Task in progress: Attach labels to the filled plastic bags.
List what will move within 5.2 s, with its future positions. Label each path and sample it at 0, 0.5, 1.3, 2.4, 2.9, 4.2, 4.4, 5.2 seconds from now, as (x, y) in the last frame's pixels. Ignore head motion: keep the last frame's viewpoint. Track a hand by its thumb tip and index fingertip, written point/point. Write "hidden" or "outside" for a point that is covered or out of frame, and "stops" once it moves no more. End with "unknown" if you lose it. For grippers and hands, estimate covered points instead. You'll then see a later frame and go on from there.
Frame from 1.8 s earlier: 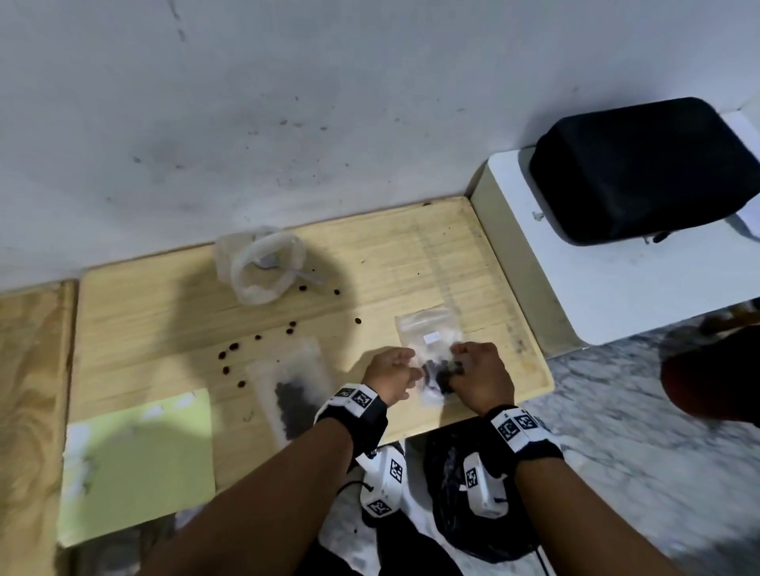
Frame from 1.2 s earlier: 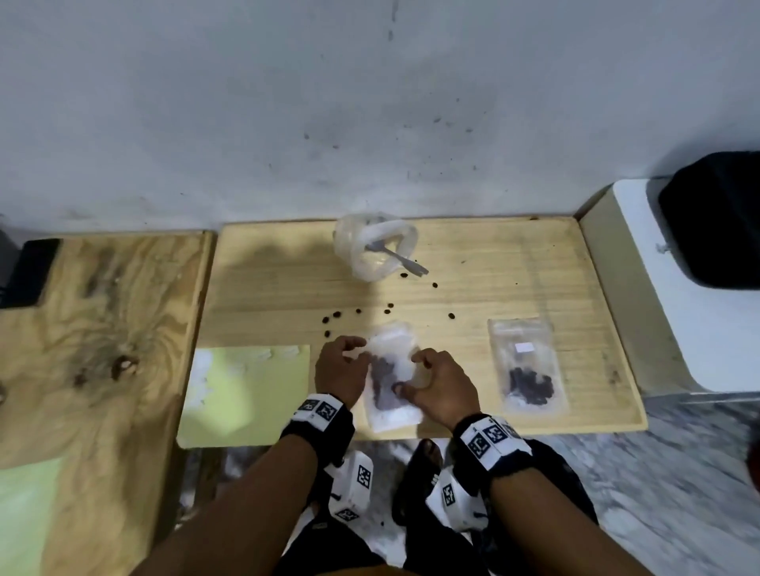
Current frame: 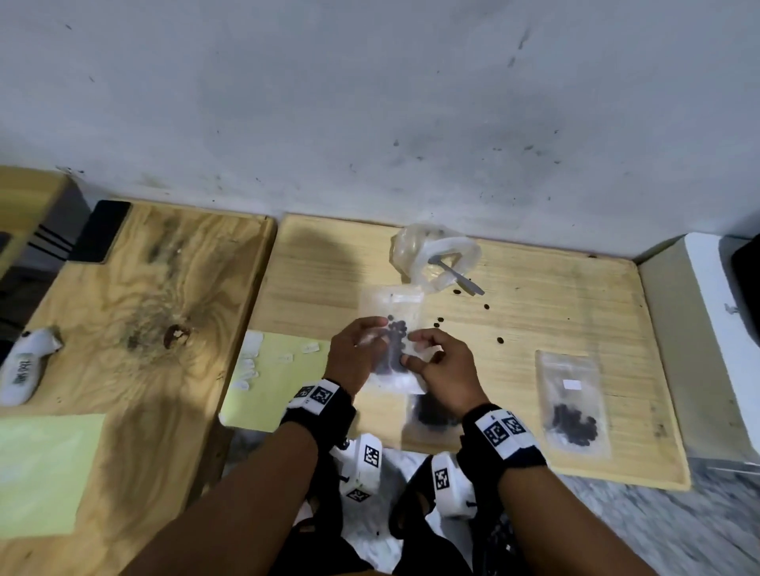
clear zip bag of black granules: (393, 338) (267, 322) (255, 329) (384, 279) (376, 283) (571, 405) stops
clear zip bag of black granules: (431, 416) (431, 416) (431, 416) (431, 416) (431, 416) (431, 416) (431, 416) (439, 387)
small white label: (311, 347) (307, 342) (301, 334) (382, 257) (375, 259) (579, 392) stops
left hand: (386, 346)/(387, 328) (259, 326)/(256, 314) (244, 327)/(241, 317) (369, 254)/(369, 246) (362, 255)/(362, 247) (567, 424)/(562, 399) (550, 405)/(548, 388) (423, 396)/(420, 381)
right hand: (402, 360)/(408, 341) (330, 355)/(330, 341) (304, 340)/(309, 336) (392, 253)/(416, 251) (388, 255)/(403, 250) (596, 433)/(597, 420) (587, 413)/(591, 397) (449, 409)/(464, 379)

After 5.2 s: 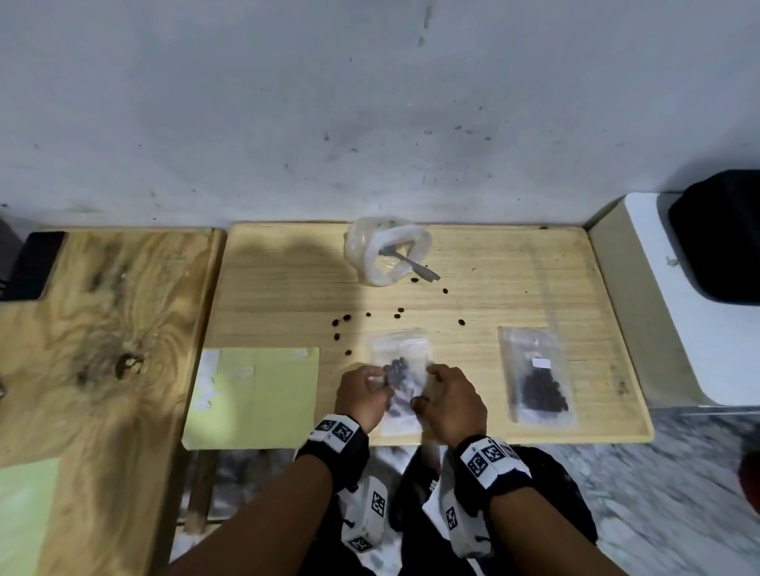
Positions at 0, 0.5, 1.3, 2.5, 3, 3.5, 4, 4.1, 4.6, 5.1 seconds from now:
clear zip bag of black granules: (400, 378) (404, 380) (240, 330) (323, 278) (345, 282) (338, 289) (382, 287) (398, 294) (522, 365) (533, 368)
small white label: (299, 353) (299, 353) hidden (318, 255) (339, 256) (333, 263) (382, 261) (399, 271) (530, 345) (532, 348)
left hand: (389, 389)/(386, 375) (386, 382)/(387, 371) (231, 337)/(226, 319) (306, 295)/(307, 246) (328, 252)/(328, 242) (322, 272)/(319, 246) (361, 299)/(365, 283) (379, 305)/(382, 291) (508, 375)/(507, 354) (501, 367)/(502, 353)
right hand: (416, 398)/(428, 366) (442, 386)/(431, 370) (308, 356)/(310, 342) (321, 251)/(326, 253) (346, 251)/(368, 248) (342, 264)/(357, 255) (402, 302)/(403, 285) (420, 311)/(420, 294) (539, 377)/(543, 365) (530, 370)/(533, 356)

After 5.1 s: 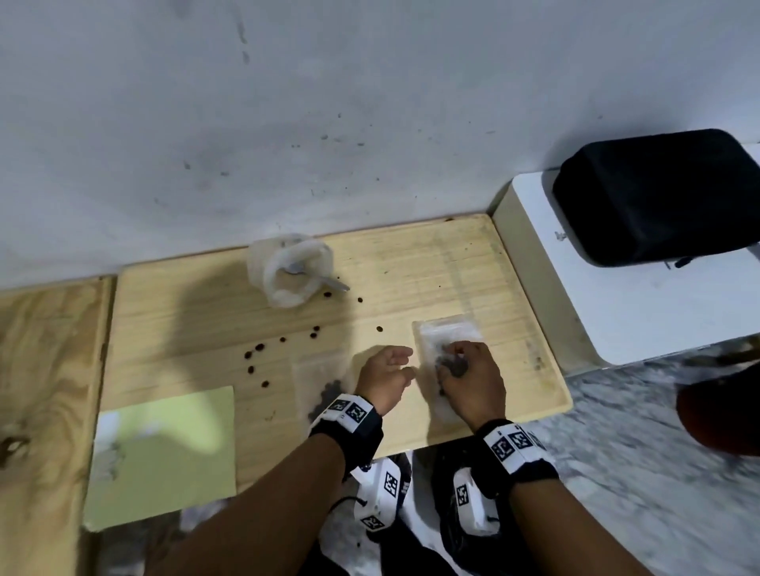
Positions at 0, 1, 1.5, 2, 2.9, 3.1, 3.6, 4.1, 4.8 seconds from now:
clear zip bag of black granules: (323, 390) (298, 396) (91, 414) (61, 426) (120, 384) (172, 359) (233, 336) (244, 344) (240, 326)
small white label: (151, 429) (151, 429) (151, 429) (151, 429) (140, 378) (148, 345) (204, 310) (215, 320) (207, 303)
left hand: (413, 370)/(413, 355) (283, 401)/(283, 380) (75, 424)/(66, 401) (39, 434)/(29, 412) (78, 390)/(73, 370) (134, 356)/(124, 337) (196, 316)/(195, 299) (206, 329)/(202, 308) (198, 356)/(194, 334)
right hand: (441, 367)/(442, 353) (314, 403)/(314, 384) (176, 414)/(172, 402) (151, 427)/(155, 420) (144, 381)/(148, 361) (155, 346)/(156, 326) (203, 303)/(220, 282) (223, 321)/(245, 304) (236, 342)/(234, 313)

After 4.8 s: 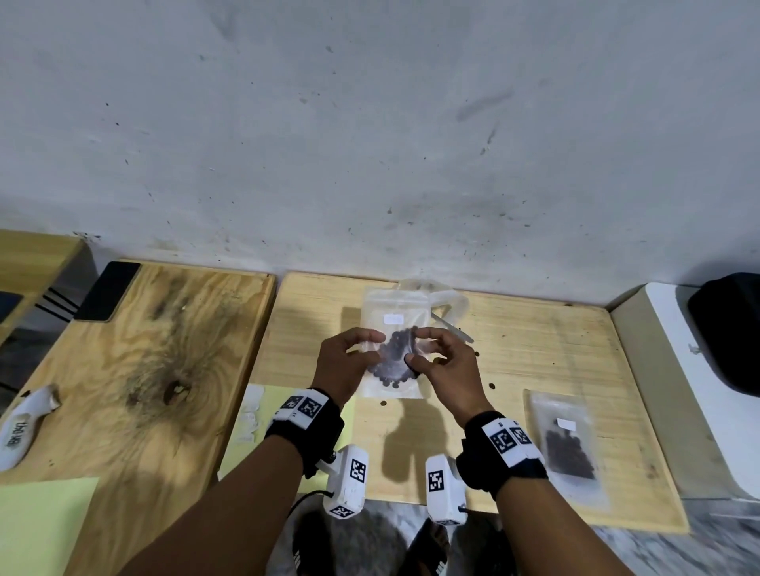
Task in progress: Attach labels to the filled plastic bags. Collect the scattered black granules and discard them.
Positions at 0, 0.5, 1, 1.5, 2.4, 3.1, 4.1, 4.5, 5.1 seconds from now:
clear zip bag of black granules: (394, 346) (415, 362) (530, 441) (532, 452) (578, 461) stops
small white label: (393, 319) (420, 337) (560, 418) (568, 422) hidden hidden hidden hidden (568, 422)
metal spoon: (450, 327) (450, 327) (450, 327) (450, 327) (442, 316) (499, 332) stops
crumpled translucent plastic bag: (436, 300) (436, 300) (436, 300) (436, 300) (435, 303) (414, 302) (412, 294) (413, 293) (414, 300)
left hand: (376, 359)/(381, 341) (403, 375)/(408, 358) (551, 456)/(545, 428) (534, 418)/(537, 403) (421, 304)/(424, 299) (389, 305)/(408, 300) (411, 301)/(397, 292) (414, 300)/(400, 292) (421, 308)/(405, 298)
right hand: (409, 357)/(416, 334) (435, 375)/(441, 355) (578, 446)/(581, 432) (580, 429)/(582, 410) (462, 328)/(458, 324) (513, 356)/(511, 351) (472, 345)/(471, 347) (493, 347)/(490, 340) (492, 382)/(492, 383)

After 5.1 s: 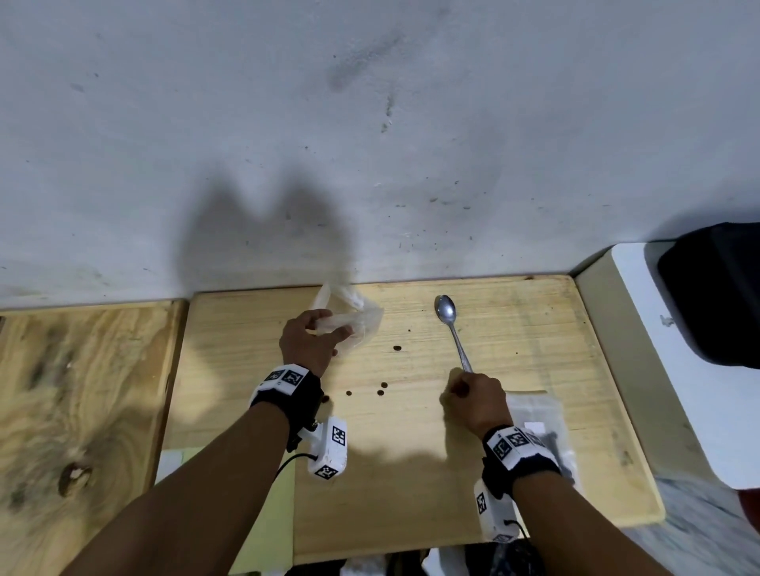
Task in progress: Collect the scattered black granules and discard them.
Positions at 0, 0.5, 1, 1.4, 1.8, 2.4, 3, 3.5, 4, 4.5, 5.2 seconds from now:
crumpled translucent plastic bag: (347, 315) (337, 316) (329, 312) (327, 311) (326, 320) (307, 333) (308, 342) (291, 346) (277, 340) (272, 339) (259, 359)
loose black granules: (380, 391) (453, 382) (334, 403) stops
left hand: (354, 328)/(335, 316) (344, 332)/(326, 319) (333, 326)/(318, 314) (333, 324)/(317, 312) (330, 336)/(314, 322) (313, 350)/(295, 336) (315, 358)/(297, 343) (297, 363)/(280, 348) (281, 357)/(265, 343) (278, 354)/(261, 340) (267, 375)/(248, 363)
right hand: (449, 394)/(450, 395) (451, 376)/(446, 378) (397, 351)/(401, 351) (413, 346)/(406, 360) (402, 376)/(401, 386) (383, 376)/(389, 387) (381, 398)/(391, 399) (389, 385)/(389, 404) (340, 398)/(348, 392) (361, 378)/(355, 395) (321, 405)/(325, 392)

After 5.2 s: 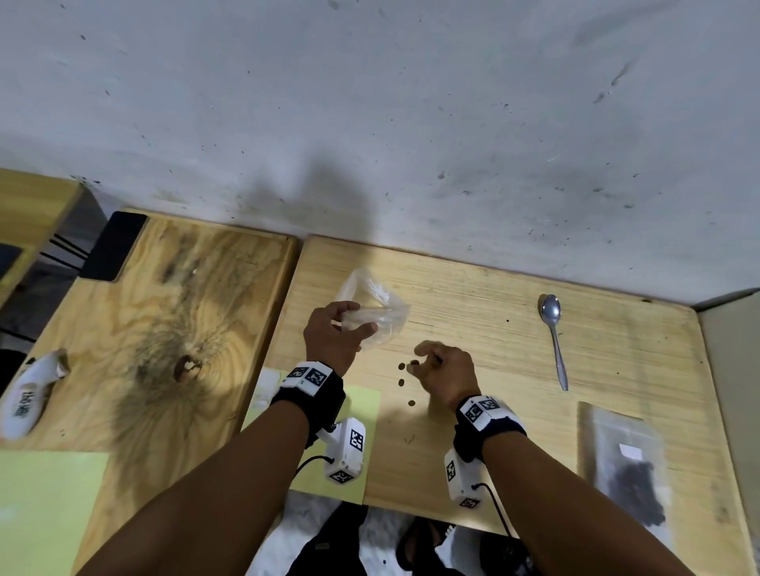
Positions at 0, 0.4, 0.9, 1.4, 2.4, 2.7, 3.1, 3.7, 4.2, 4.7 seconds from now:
loose black granules: (401, 381) (401, 381) (463, 374) (404, 374) (448, 377) hidden hidden hidden (468, 386) hidden
right hand: (410, 367)/(416, 356) (424, 351)/(424, 360) (456, 364)/(463, 370) (419, 383)/(425, 369) (446, 370)/(443, 367) (404, 382)/(407, 385) (401, 380)/(406, 382) (400, 384)/(408, 378) (464, 375)/(458, 377) (457, 386)/(453, 388)

